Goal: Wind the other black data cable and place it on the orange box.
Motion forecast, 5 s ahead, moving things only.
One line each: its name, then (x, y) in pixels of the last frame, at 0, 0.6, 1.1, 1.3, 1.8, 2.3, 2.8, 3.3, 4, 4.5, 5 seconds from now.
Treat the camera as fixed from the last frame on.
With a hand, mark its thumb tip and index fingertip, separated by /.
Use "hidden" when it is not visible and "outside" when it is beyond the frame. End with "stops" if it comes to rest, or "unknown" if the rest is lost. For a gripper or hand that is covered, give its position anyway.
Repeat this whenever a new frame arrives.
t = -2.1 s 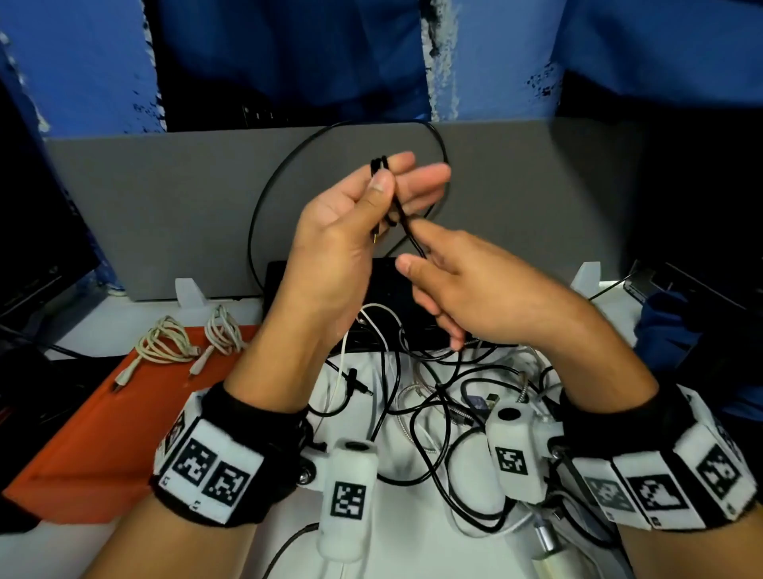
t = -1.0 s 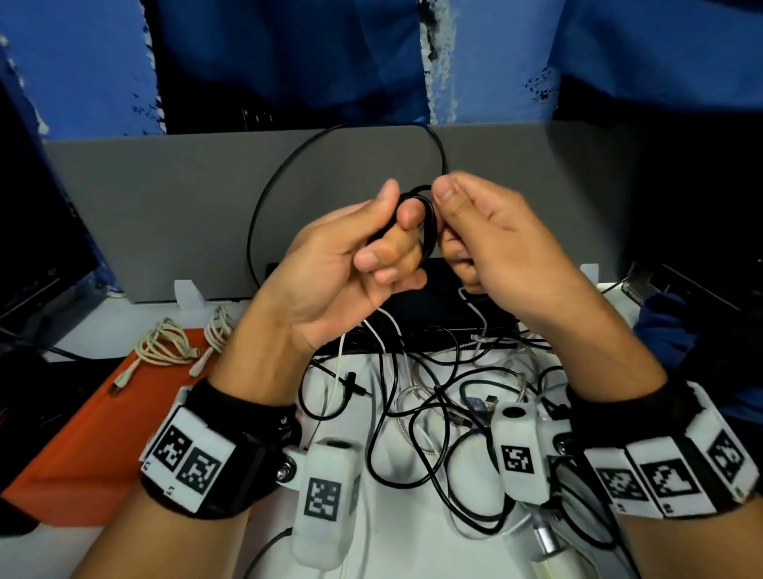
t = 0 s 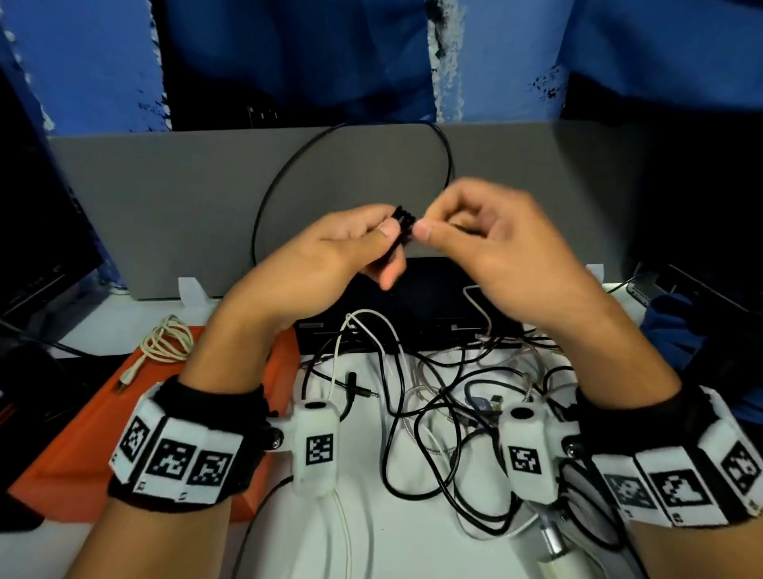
black data cable: (402, 224) (426, 236) (409, 241) (422, 229) (379, 206) (446, 231) (347, 185) (430, 259) (425, 226) (420, 221) (427, 222)
left hand: (393, 221)/(396, 258) (421, 207)/(453, 249) (422, 202)/(429, 257) (434, 188)/(448, 230) (354, 167)/(386, 171) (437, 221)/(437, 274) (315, 153)/(334, 149) (429, 234)/(417, 279) (400, 192)/(411, 216) (400, 187)/(414, 216) (423, 173)/(459, 214)
right hand: (414, 227)/(422, 235) (443, 182)/(441, 235) (434, 185)/(418, 240) (450, 170)/(443, 227) (399, 266)/(373, 242) (449, 196)/(456, 190) (408, 251)/(386, 247) (437, 258)/(448, 276) (456, 212)/(420, 193) (431, 185)/(407, 235) (446, 180)/(445, 219)

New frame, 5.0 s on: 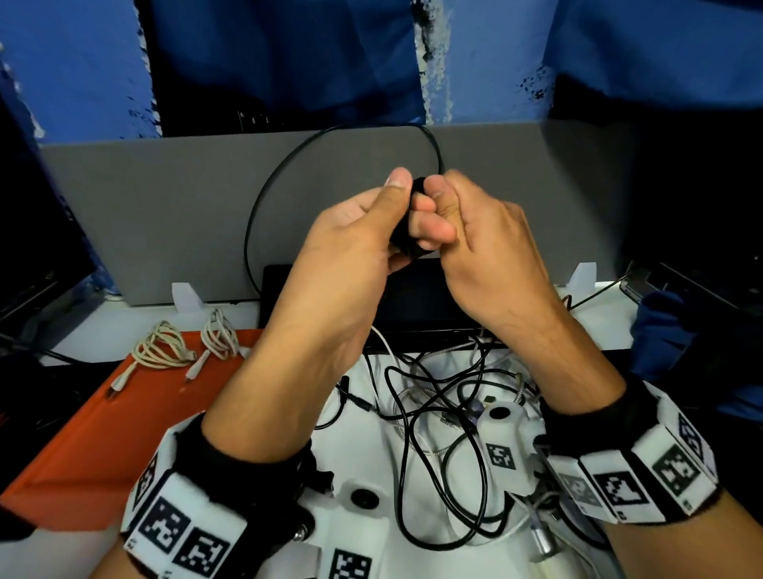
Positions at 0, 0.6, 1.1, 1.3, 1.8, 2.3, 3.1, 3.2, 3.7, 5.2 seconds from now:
black data cable: (410, 224) (420, 216) (424, 206) (417, 222) (407, 235) (394, 240) (470, 192) (462, 197) (445, 212) (404, 225)
left hand: (405, 176)/(441, 217) (400, 181)/(407, 236) (403, 173)/(417, 220) (387, 196)/(389, 236) (423, 218)/(397, 215) (392, 240)/(425, 217) (422, 211)/(434, 206) (431, 224)/(444, 214) (424, 228)/(452, 227) (390, 191)/(384, 237)
right hand: (429, 183)/(429, 222) (437, 167)/(430, 222) (442, 164)/(441, 223) (430, 193)/(454, 245) (411, 204)/(430, 254) (400, 208)/(415, 265) (488, 145)/(501, 205) (475, 152)/(488, 212) (452, 170)/(435, 232) (435, 225)/(417, 212)

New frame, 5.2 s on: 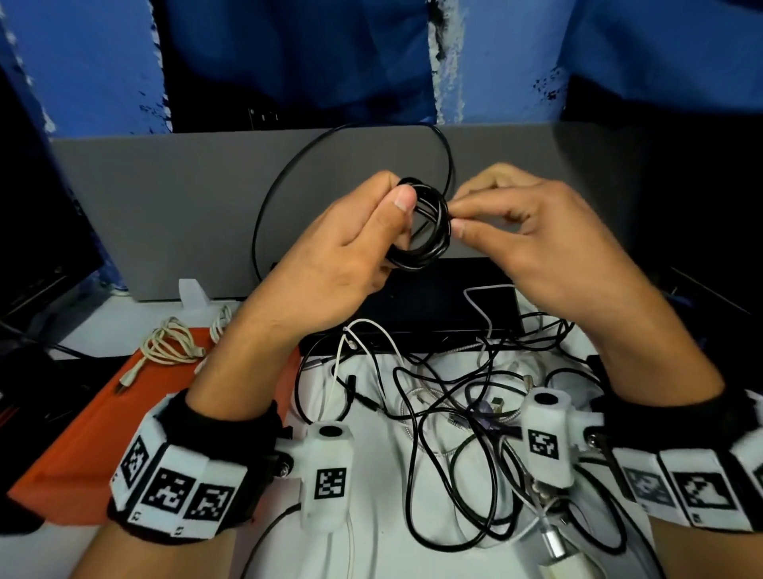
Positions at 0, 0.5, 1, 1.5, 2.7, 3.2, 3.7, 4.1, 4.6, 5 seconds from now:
black data cable: (420, 224) (421, 204) (417, 206) (394, 198) (403, 210) (429, 220) (442, 213) (449, 206) (399, 236) (225, 305)
left hand: (407, 190)/(401, 236) (406, 181)/(396, 223) (415, 186)/(400, 216) (384, 163)/(375, 207) (397, 180)/(388, 221) (431, 244)/(434, 227) (425, 233)/(401, 263) (431, 230)/(400, 276) (383, 230)/(391, 232) (224, 291)/(234, 276)
right hand: (450, 225)/(433, 212) (444, 196)/(430, 179) (404, 212)/(402, 193) (425, 195)/(406, 212) (448, 192)/(447, 215) (470, 188)/(467, 210) (488, 177)/(480, 200) (502, 168)/(495, 184) (429, 229)/(429, 226) (402, 326)/(406, 328)

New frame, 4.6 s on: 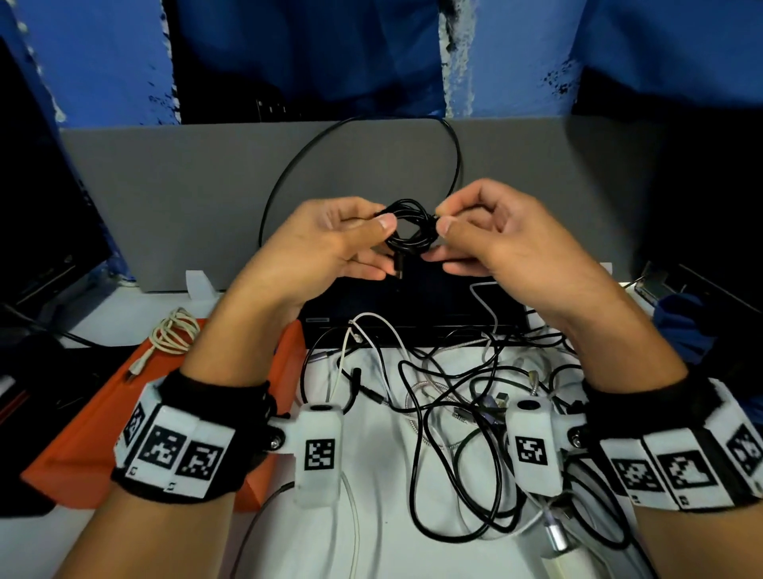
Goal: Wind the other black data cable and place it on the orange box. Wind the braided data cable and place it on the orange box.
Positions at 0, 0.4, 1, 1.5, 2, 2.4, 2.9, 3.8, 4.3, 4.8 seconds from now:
black data cable: (409, 228) (234, 296) (163, 366) stops
braided cable with gold plugs: hidden hidden hidden hidden (502, 390) (489, 355) (499, 386) (508, 295) (508, 87) (523, 94)
long dark cable: hidden hidden (469, 390) (452, 383) (471, 365) (473, 329) (475, 140) (553, 385) stops
left hand: (392, 222)/(400, 225) (233, 282)/(243, 267) (169, 343)/(170, 330) (449, 365)/(430, 357) (378, 320)/(374, 331) (448, 301)/(444, 304) (406, 132)/(422, 140) (473, 253)/(475, 251) (430, 65)/(447, 109) (412, 137)/(404, 185)
right hand: (439, 223)/(438, 219) (410, 318)/(413, 321) (396, 361)/(400, 361) (470, 409)/(454, 392) (487, 355)/(480, 354) (477, 334)/(496, 338) (483, 197)/(501, 201) (520, 278)/(532, 284) (502, 135)/(524, 172) (570, 113)/(583, 64)

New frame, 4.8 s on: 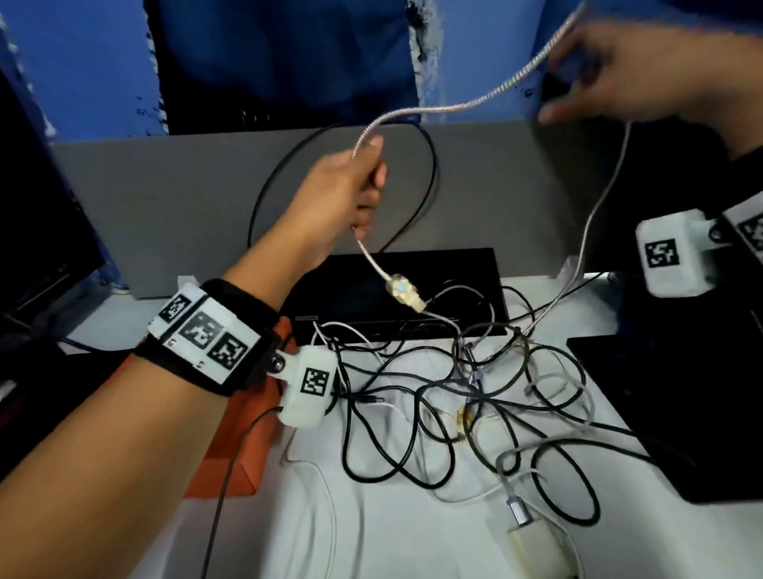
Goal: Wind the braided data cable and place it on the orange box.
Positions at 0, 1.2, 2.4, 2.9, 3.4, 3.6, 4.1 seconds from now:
braided cable with gold plugs: (477, 103) (439, 219) (382, 264) (400, 249) (374, 161) (357, 165) (374, 164)
left hand: (383, 143)/(378, 187) (368, 219)/(374, 249) (352, 182)/(376, 186) (390, 253)/(382, 294) (293, 164)/(308, 166) (238, 176)/(236, 160) (345, 189)/(368, 206)
right hand: (527, 118)/(538, 72) (438, 262)/(444, 211) (375, 284)/(381, 289) (393, 270)/(409, 253) (449, 209)/(446, 219) (465, 244)/(462, 252) (426, 190)/(404, 160)

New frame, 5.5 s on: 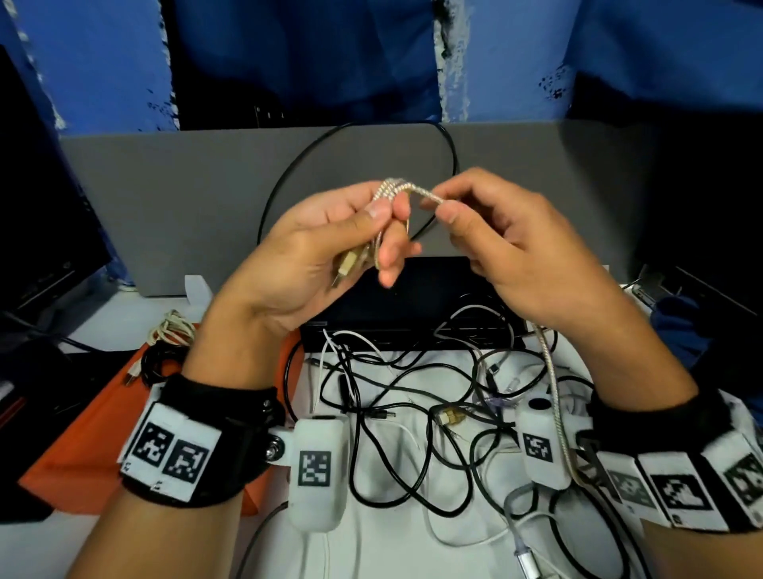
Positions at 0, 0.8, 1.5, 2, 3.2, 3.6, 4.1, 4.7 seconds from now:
braided cable with gold plugs: (395, 193) (391, 208) (349, 182) (401, 257) (408, 185) (381, 198) (432, 240) (385, 188)
left hand: (388, 216)/(413, 230) (391, 192)/(409, 189) (279, 172)/(289, 201) (414, 212)/(427, 243) (361, 147)/(400, 167) (394, 197)/(408, 214) (415, 205)/(452, 245) (345, 136)/(409, 134)
right hand: (437, 208)/(425, 216) (435, 283)/(407, 290) (530, 169)/(527, 207) (437, 221)/(407, 182) (456, 183)/(421, 160) (403, 275)/(397, 282) (451, 178)/(434, 246) (444, 205)/(428, 231)

